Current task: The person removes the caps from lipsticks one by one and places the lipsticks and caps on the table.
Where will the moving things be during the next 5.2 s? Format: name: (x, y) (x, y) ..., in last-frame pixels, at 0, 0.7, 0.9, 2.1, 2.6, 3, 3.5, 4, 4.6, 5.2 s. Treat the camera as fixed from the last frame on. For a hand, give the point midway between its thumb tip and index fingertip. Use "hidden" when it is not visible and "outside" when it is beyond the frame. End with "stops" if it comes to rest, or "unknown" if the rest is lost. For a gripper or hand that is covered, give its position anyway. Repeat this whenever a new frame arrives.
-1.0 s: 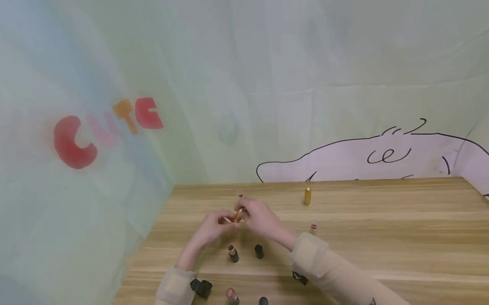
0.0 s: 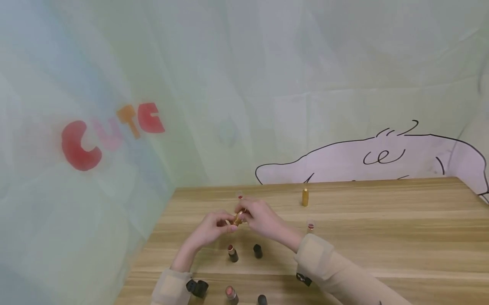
gold lipstick cap: (240, 215) (242, 212) (243, 212) (254, 214) (255, 221) (254, 225) hidden hidden hidden hidden
right hand: (229, 214) (232, 211) (233, 210) (244, 211) (245, 218) (245, 221) stops

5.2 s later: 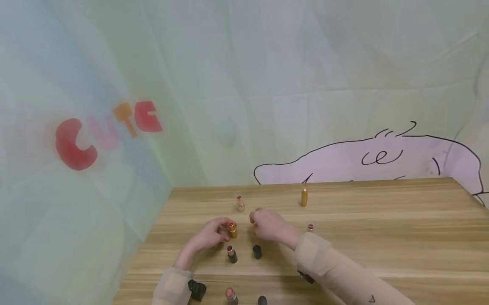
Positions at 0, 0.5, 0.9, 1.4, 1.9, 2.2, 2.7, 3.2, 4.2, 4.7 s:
left hand: (222, 231) (218, 223) (218, 213) (222, 205) (226, 204) (229, 205) stops
right hand: (244, 224) (241, 217) (238, 207) (235, 199) (229, 195) stops

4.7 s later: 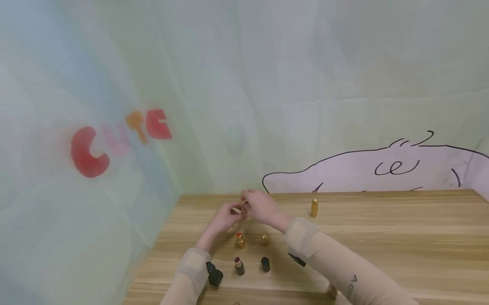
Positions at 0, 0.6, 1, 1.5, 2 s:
clear plastic lipstick cap: hidden (250, 205) (252, 203) (257, 203) (265, 203)
right hand: (235, 203) (240, 203) (243, 202) (249, 200) (256, 200)

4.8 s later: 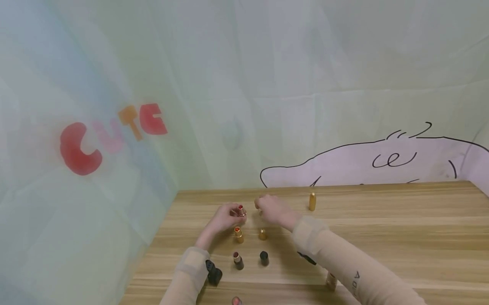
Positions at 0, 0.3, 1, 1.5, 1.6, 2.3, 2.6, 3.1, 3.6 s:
left hand: (237, 216) (237, 215) (232, 208) (228, 205) (229, 208) (246, 229) (256, 246) (285, 279) outside
right hand: (250, 210) (250, 210) (244, 209) (246, 211) (246, 213) (264, 230) (280, 243) (312, 277) (346, 304)

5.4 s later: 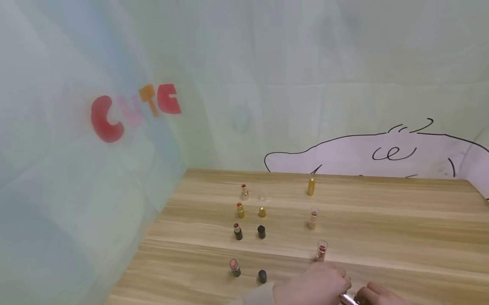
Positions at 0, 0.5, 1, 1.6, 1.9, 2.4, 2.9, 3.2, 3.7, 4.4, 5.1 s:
metallic square-based lipstick with dark red tip: (346, 299) (351, 300) (340, 277) (330, 266) (328, 272) (330, 276) (331, 278) (330, 277) (326, 277) (325, 283) (324, 284)
large clear plastic lipstick cap: hidden hidden (357, 279) (348, 268) (347, 272) (350, 274) (352, 275) (357, 273) (368, 273) (364, 281) (362, 285)
left hand: (329, 295) (340, 300) (330, 277) (319, 267) (319, 272) (323, 278) (323, 280) (320, 279) (317, 279) (313, 285) (311, 286)

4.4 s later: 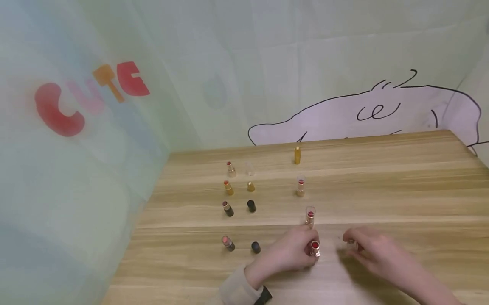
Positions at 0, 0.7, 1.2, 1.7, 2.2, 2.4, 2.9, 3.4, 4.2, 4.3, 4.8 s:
rose-gold lipstick with crimson tip: (310, 219) (310, 219) (310, 219) (310, 219) (310, 219) (310, 219) (308, 217) (309, 216) (308, 213) (308, 212) (308, 208)
clear plastic lipstick cap: (310, 213) (310, 213) (310, 213) (310, 213) (310, 213) (310, 213) (311, 210) (313, 211) (316, 206) (318, 205) (323, 203)
left hand: (304, 253) (302, 254) (308, 256) (297, 234) (296, 216) (298, 215) (300, 223) (299, 225) (301, 219) (300, 218) (299, 213)
right hand: (334, 246) (331, 248) (329, 248) (325, 238) (312, 212) (306, 210) (296, 212) (296, 216) (301, 209) (302, 208) (313, 202)

